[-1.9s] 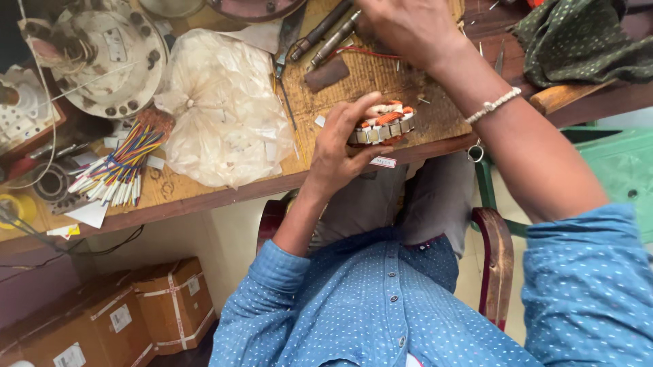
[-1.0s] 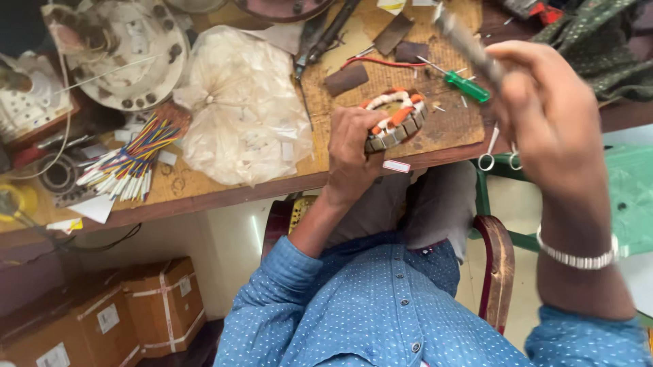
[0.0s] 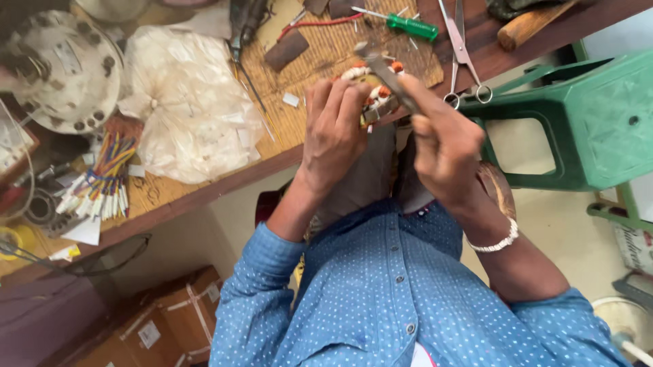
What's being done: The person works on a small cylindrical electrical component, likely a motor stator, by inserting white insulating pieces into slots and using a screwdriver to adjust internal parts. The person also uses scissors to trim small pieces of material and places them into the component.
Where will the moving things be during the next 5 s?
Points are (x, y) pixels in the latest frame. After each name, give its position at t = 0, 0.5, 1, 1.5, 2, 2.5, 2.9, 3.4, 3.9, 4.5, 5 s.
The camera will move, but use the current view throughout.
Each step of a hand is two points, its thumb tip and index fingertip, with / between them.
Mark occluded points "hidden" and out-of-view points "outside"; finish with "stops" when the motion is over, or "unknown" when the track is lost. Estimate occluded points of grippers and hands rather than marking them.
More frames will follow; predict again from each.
motor stator with copper windings: (371, 92) (375, 101) (324, 109) (318, 106) (324, 90) (333, 83) (320, 77) (308, 80) (321, 72) (318, 73) (332, 95)
metal rod tool: (389, 82) (422, 72) (367, 17) outside (363, 12) outside stops
left hand: (357, 116)/(366, 91) (359, 119)/(363, 95) (313, 127)/(305, 105) (306, 127)/(299, 101) (323, 100)/(309, 81) (332, 107)/(312, 26) (316, 97)/(286, 44) (311, 93)/(277, 43) (314, 89)/(307, 40) (316, 82)/(301, 44) (321, 106)/(311, 37)
right hand: (435, 113)/(435, 74) (464, 103)/(455, 65) (389, 43)/(375, 15) (391, 31)/(388, 17) (399, 35)/(391, 29) (331, 92)/(333, 57) (330, 87)/(338, 50) (330, 104)/(319, 78) (341, 88)/(327, 78) (320, 71)/(318, 69) (342, 83)/(334, 73)

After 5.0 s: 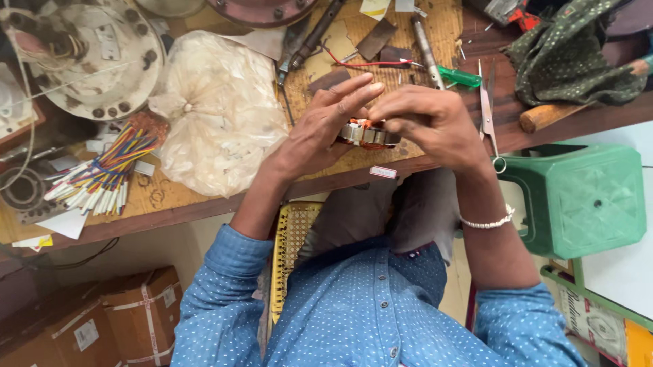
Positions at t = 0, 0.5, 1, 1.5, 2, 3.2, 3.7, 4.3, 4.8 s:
motor stator with copper windings: (368, 133) (370, 135) (360, 117) (361, 110) (384, 111) (380, 114) stops
steel scissors: (487, 120) (487, 120) (487, 120) (487, 120) (487, 120) (487, 120) (472, 114) (484, 128) (496, 129)
small white insulating piece: hidden hidden hidden hidden hidden hidden (218, 128) (232, 149) (313, 182)
left hand: (355, 139)/(375, 83) (340, 137)/(382, 92) (356, 124)/(330, 59) (351, 121)/(334, 58) (374, 122)/(379, 66) (265, 143)/(255, 131) (221, 136)/(212, 129) (228, 153)/(215, 150) (307, 180)/(301, 171)
right hand: (388, 127)/(380, 116) (370, 129)/(374, 118) (375, 147)/(370, 118) (384, 125)/(369, 115) (396, 125)/(398, 85) unknown

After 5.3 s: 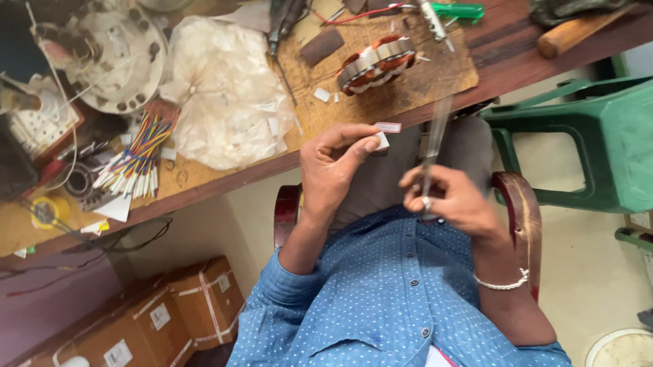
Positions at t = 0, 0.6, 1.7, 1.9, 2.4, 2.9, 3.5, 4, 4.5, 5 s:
steel scissors: (433, 153) (400, 171) (490, 15) outside outside stops
small white insulating piece: (381, 141) (385, 138) (388, 141) (404, 139) (409, 142) (407, 173) (444, 156) (447, 157) (452, 157) (408, 183)
left hand: (373, 141)/(375, 131) (376, 135)/(380, 129) (377, 146)/(378, 136) (392, 146)/(392, 137) (392, 151)/(391, 142) unknown
right hand: (413, 206)/(404, 184) (404, 233)/(388, 198) (458, 50)/(457, 23) (484, 40)/(482, 13) (418, 144)/(416, 133) (412, 174)/(413, 170) (448, 158)/(453, 156) (453, 158)/(456, 155) (457, 160)/(462, 161) (417, 172)/(422, 169)

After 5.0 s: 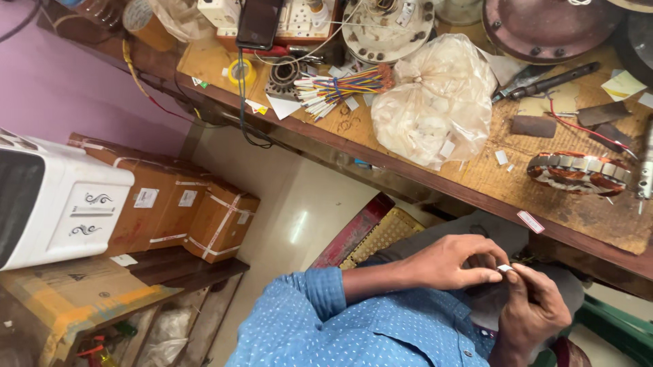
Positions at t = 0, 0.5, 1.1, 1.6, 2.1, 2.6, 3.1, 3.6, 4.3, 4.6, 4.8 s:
small white insulating piece: (504, 268) (504, 278) (502, 261) (517, 257) (521, 259) (521, 256) (546, 270) (538, 270) (535, 272) (536, 264) (545, 264)
left hand: (495, 275)/(504, 259) (499, 278)/(501, 269) (495, 258)/(499, 256) (514, 256)/(520, 250) (519, 259)/(524, 253) (516, 257)/(523, 251) (539, 271)/(546, 265) (531, 271)/(535, 262) (524, 266)/(533, 263) (534, 265)/(532, 258) (536, 269)/(536, 261)
right hand: (512, 268)/(518, 269) (503, 275)/(511, 279) (508, 265)/(514, 260) (514, 261)/(517, 254) (518, 261)/(519, 253) (522, 258)/(520, 254) (542, 270)/(552, 266) (540, 270)/(550, 272) (541, 275)/(550, 267) (536, 264)/(543, 260) (544, 267)/(552, 263)

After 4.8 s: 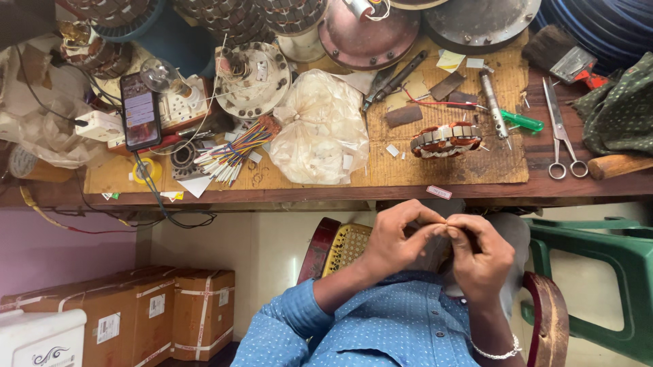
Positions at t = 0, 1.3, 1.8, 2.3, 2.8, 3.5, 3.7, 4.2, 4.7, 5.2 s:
motor stator with copper windings: (446, 140) (446, 140) (446, 140) (446, 140) (447, 130) (445, 136) (445, 136) (453, 136) (458, 134) (458, 134)
small white insulating piece: (446, 224) (426, 244) (424, 240) (483, 233) (464, 131) (451, 135) stops
left hand: (439, 232)/(438, 225) (424, 249)/(423, 239) (421, 239)/(417, 236) (435, 195)/(434, 161) (447, 140)/(457, 106) (433, 141)/(455, 109) stops
right hand: (448, 226)/(453, 220) (433, 243)/(433, 242) (429, 243)/(429, 244) (490, 234)/(486, 233) (470, 133)/(477, 128) (462, 134)/(460, 130) (461, 135)/(458, 129) (469, 146)/(454, 134) stops

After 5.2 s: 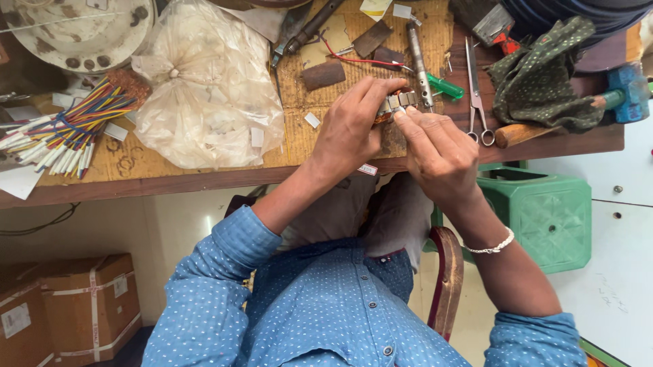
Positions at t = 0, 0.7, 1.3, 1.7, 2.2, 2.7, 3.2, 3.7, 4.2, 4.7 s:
small white insulating piece: (399, 112) (398, 111) (394, 110) (393, 113) (392, 107) (394, 100) (397, 107) (399, 101) (391, 111) (397, 111)
right hand: (414, 129)/(401, 111) (411, 137)/(400, 113) (403, 141)/(395, 113) (406, 141)/(395, 118) (409, 133)/(397, 108) (408, 115)/(398, 101) (417, 129)/(403, 107) (415, 128)/(403, 104) (406, 134)/(396, 111) (407, 127)/(405, 111)

